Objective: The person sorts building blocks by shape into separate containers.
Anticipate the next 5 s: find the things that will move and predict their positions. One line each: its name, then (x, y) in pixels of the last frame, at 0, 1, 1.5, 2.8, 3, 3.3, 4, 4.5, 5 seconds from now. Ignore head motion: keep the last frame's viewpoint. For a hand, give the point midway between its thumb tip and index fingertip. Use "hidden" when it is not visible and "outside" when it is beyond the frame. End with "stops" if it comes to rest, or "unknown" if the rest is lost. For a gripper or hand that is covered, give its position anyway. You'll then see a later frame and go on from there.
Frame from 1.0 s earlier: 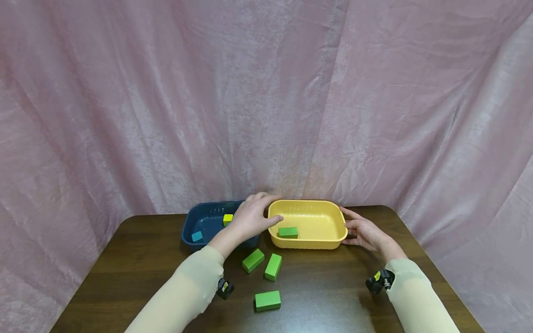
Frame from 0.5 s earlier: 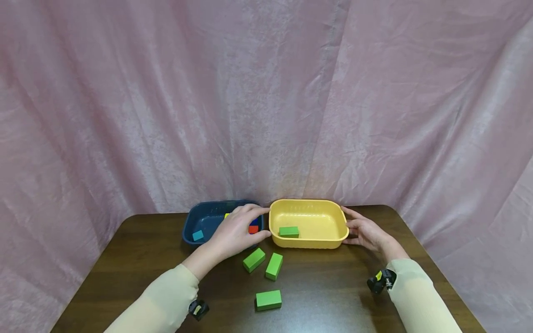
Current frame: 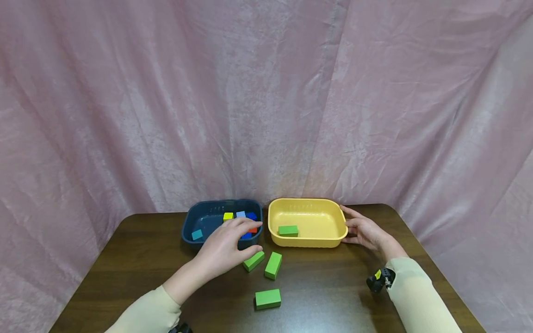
green rectangular block: (267, 299) (267, 299) (268, 298) (267, 282) (267, 275) (266, 261) (274, 237) (280, 230) (285, 215)
left hand: (260, 236) (263, 294) (266, 300) (265, 283) (265, 277) (264, 263) (272, 238) (276, 231) (282, 216)

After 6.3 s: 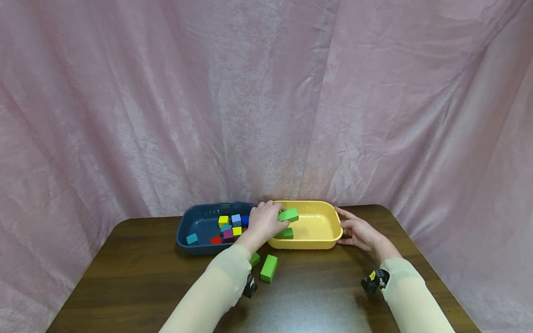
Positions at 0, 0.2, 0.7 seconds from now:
green rectangular block: (288, 216) (293, 218) (318, 236)
left hand: (285, 216) (290, 218) (296, 220)

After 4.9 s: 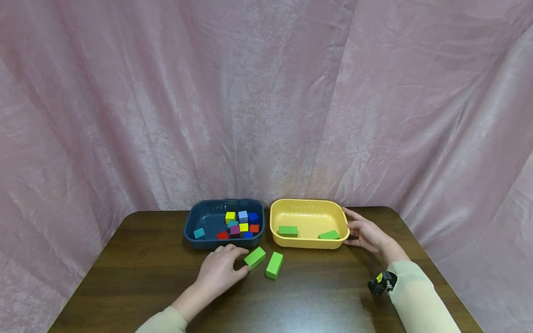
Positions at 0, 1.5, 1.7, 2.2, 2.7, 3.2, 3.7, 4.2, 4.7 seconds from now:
green rectangular block: (255, 258) (256, 258) (256, 257) (257, 258) (261, 253) (265, 244) (272, 236) (278, 230) (287, 224)
left hand: (246, 260) (252, 261) (252, 260) (253, 261) (258, 256) (261, 246) (268, 237) (274, 230) (282, 226)

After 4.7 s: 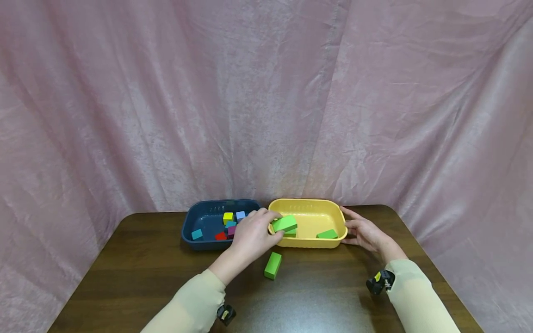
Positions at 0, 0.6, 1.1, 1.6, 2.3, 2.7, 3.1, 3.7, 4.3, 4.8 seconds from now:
green rectangular block: (285, 224) (292, 218) (295, 217) (298, 216) (301, 219) (304, 219) (306, 235) stops
left hand: (280, 225) (287, 218) (291, 217) (294, 216) (296, 218) (299, 219) (300, 216) (298, 212) (294, 214) (290, 223)

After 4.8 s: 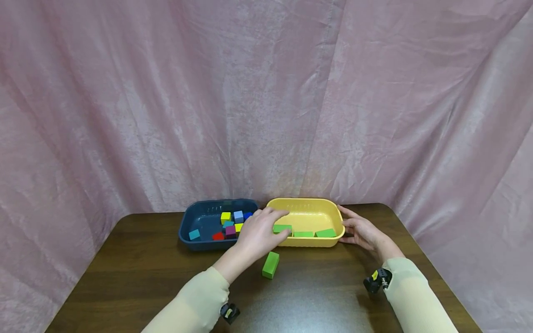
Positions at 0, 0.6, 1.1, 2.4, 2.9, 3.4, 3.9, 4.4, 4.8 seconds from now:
green rectangular block: (271, 265) (271, 265) (271, 265) (271, 263) (273, 262) (273, 260) (276, 258) (281, 253) (279, 241)
left hand: (287, 222) (281, 234) (272, 252) (269, 267) (269, 264) (267, 263) (271, 260) (278, 254) (278, 241)

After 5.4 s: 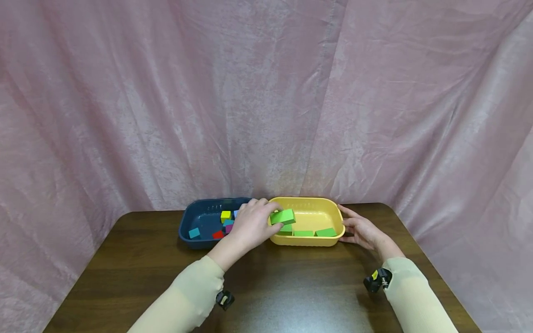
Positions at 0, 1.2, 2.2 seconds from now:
green rectangular block: (282, 217) (291, 212) (300, 220)
left hand: (280, 218) (288, 211) (291, 208)

